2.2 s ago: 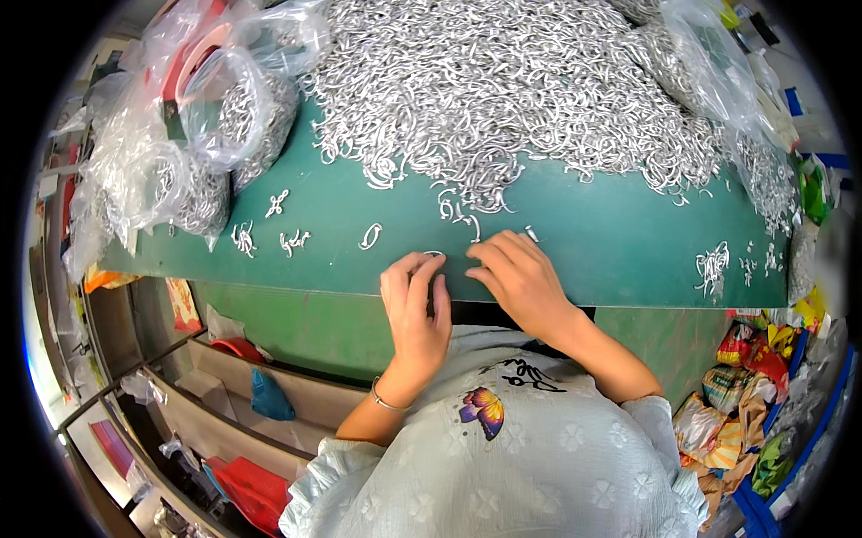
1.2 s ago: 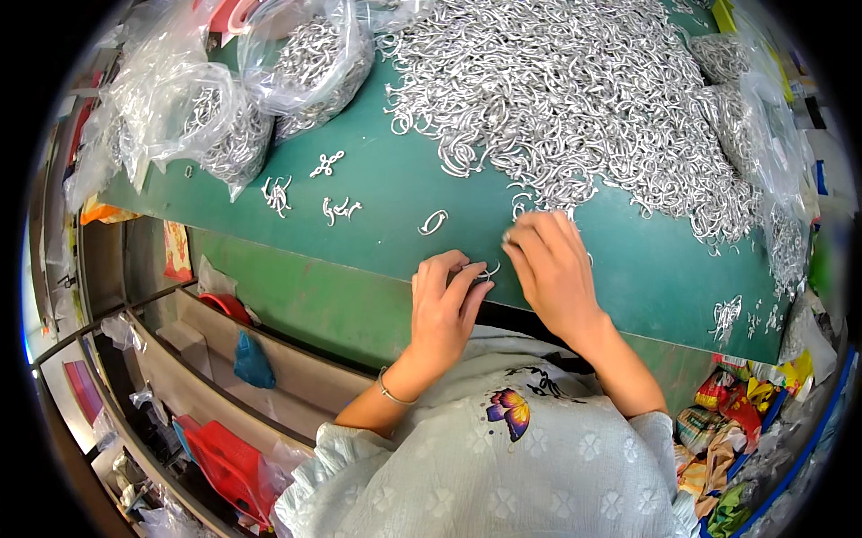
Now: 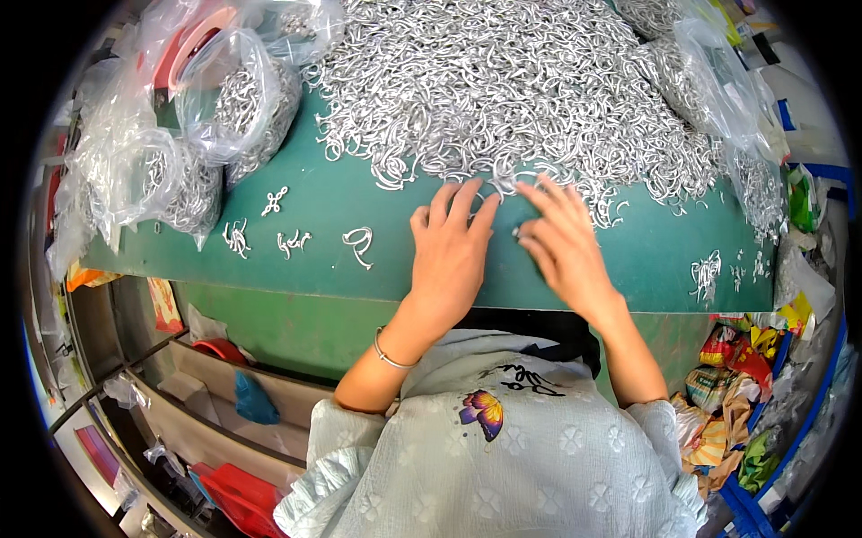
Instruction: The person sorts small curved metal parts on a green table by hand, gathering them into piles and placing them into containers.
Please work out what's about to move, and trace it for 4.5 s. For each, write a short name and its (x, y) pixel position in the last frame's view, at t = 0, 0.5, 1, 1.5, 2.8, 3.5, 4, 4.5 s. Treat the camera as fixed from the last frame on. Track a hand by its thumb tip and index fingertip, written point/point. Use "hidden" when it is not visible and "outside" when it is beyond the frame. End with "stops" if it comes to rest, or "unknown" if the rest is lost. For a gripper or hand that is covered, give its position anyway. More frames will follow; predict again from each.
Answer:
curved silver metal part: hidden (539, 250) (539, 250) (539, 250) (561, 257) (589, 267) (595, 286) (544, 272)
small bunch of curved metal parts: (471, 191) (503, 224) (482, 221) (493, 219) (483, 220) stops
left hand: (479, 235)/(494, 197) (489, 258)/(511, 241) (505, 274)/(520, 252) (504, 241)/(516, 218) (561, 286)/(577, 262) (577, 270)/(590, 253) (580, 293)/(592, 281) (529, 275)/(539, 268)
right hand: (534, 236)/(535, 230) (589, 252)/(594, 248) (561, 278)/(568, 263) (599, 269)/(609, 257) (637, 253)/(648, 248) (650, 276)/(655, 276) (649, 232)/(658, 232) (648, 239)/(659, 238)

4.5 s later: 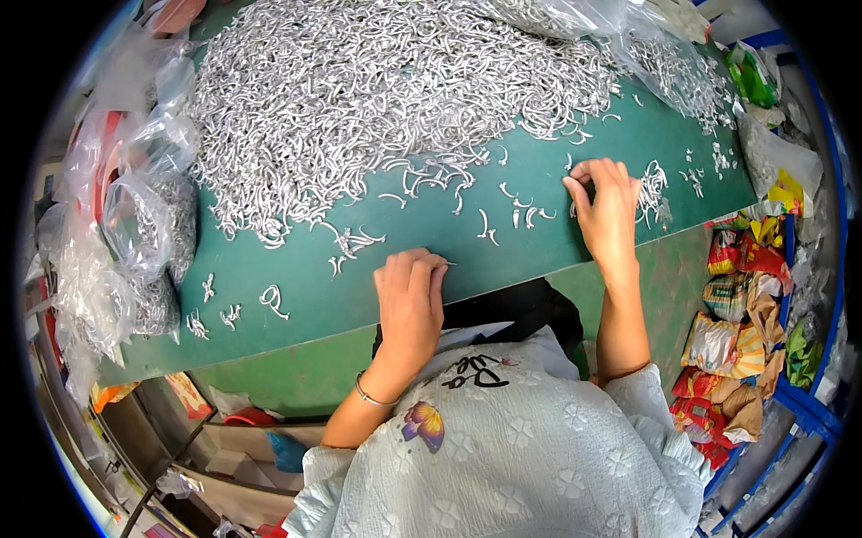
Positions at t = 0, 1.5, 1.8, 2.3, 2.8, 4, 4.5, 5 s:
curved silver metal part: (447, 262) (431, 271) (421, 277) (411, 277) (410, 275) (438, 284) (437, 292) hidden
left hand: (437, 270)/(439, 261) (420, 279)/(419, 259) (411, 286)/(408, 269) (403, 284)/(399, 270) (403, 287)/(397, 270) (433, 284)/(434, 266) (427, 303)/(433, 284) (407, 307)/(411, 286)
right hand: (565, 181)/(577, 174) (545, 188)/(557, 162) (451, 239)/(451, 189) (484, 200)/(475, 194) (449, 217)/(447, 201) (436, 216)/(439, 203) (436, 259)/(434, 251) (413, 224)/(407, 208)

